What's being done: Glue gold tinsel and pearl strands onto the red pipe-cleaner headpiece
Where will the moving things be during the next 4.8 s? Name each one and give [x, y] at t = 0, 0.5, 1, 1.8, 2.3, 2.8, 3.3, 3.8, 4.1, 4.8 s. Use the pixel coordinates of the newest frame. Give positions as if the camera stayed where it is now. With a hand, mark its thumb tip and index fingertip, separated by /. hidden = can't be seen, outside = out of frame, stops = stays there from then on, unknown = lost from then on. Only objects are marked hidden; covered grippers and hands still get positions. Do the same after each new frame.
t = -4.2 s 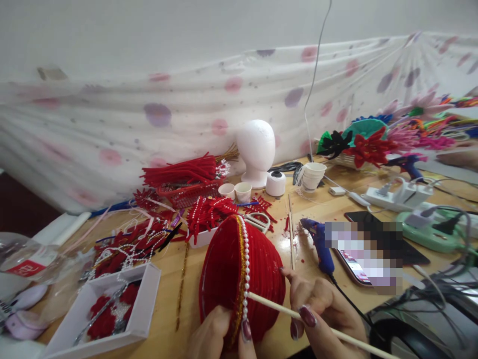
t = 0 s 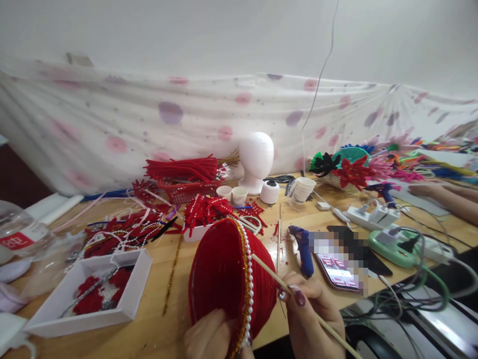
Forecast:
red pipe-cleaner headpiece with pearl and gold trim: hidden [233, 282] [234, 292] [219, 288] [220, 281] [216, 290] [212, 286] [206, 285] [207, 283] [203, 281]
wooden stick: [306, 307] [308, 303] [295, 298] [262, 295] [264, 287] [275, 294] [280, 310] [279, 321] [285, 331] [265, 256]
right hand: [292, 292]/[292, 300] [309, 295]/[287, 275] [277, 290]/[272, 274] [241, 289]/[236, 288] [244, 291]/[237, 280] [267, 282]/[254, 262] [249, 260]/[243, 251] [248, 266]/[235, 247] [248, 273]/[239, 250] [271, 245]/[263, 229]

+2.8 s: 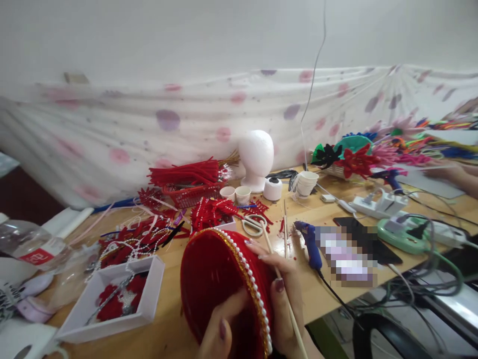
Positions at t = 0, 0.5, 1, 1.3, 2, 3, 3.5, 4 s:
red pipe-cleaner headpiece with pearl and gold trim: [228, 292] [224, 287] [218, 286] [219, 285] [215, 282] [209, 276] [208, 279] [218, 279]
wooden stick: [285, 291] [292, 307] [292, 317] [298, 326] [273, 253] [270, 248] stops
right hand: [276, 281]/[262, 262] [257, 260]/[251, 251] [257, 266]/[243, 248] [257, 273]/[247, 250] [278, 243]/[269, 228] [246, 291]/[238, 240] [233, 290]/[232, 261] [242, 298]/[255, 240]

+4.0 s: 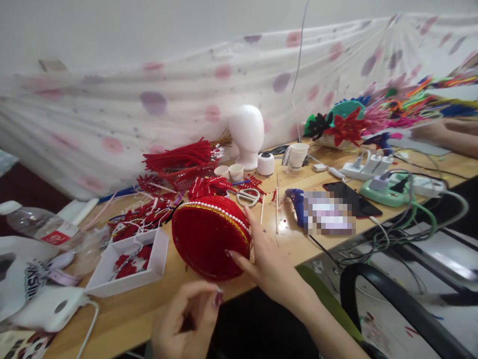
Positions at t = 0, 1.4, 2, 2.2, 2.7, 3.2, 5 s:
red pipe-cleaner headpiece with pearl and gold trim: [211, 236] [204, 233] [203, 236] [203, 237] [202, 237] [203, 229] hidden
left hand: [215, 280]/[209, 279] [210, 257]/[219, 268] [160, 262]/[176, 290] [151, 280]/[150, 276] [181, 259]/[188, 250] [203, 230]/[203, 231] unknown
right hand: [233, 250]/[243, 203] [228, 266]/[245, 223] [228, 264]/[242, 222] [228, 265]/[244, 222] [229, 264]/[243, 224] [236, 259]/[246, 217] [295, 218]/[306, 227]

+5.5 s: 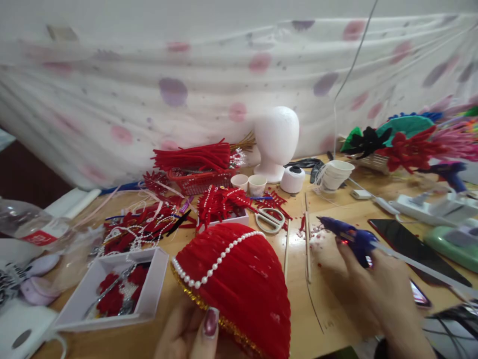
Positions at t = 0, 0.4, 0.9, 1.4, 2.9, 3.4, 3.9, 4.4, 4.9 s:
red pipe-cleaner headpiece with pearl and gold trim: hidden hidden [237, 301] [233, 292] [226, 285] [226, 282] [225, 282] [220, 281] [218, 281]
blue hot glue gun: [357, 241] [365, 265] [388, 338] hidden hidden hidden hidden hidden hidden

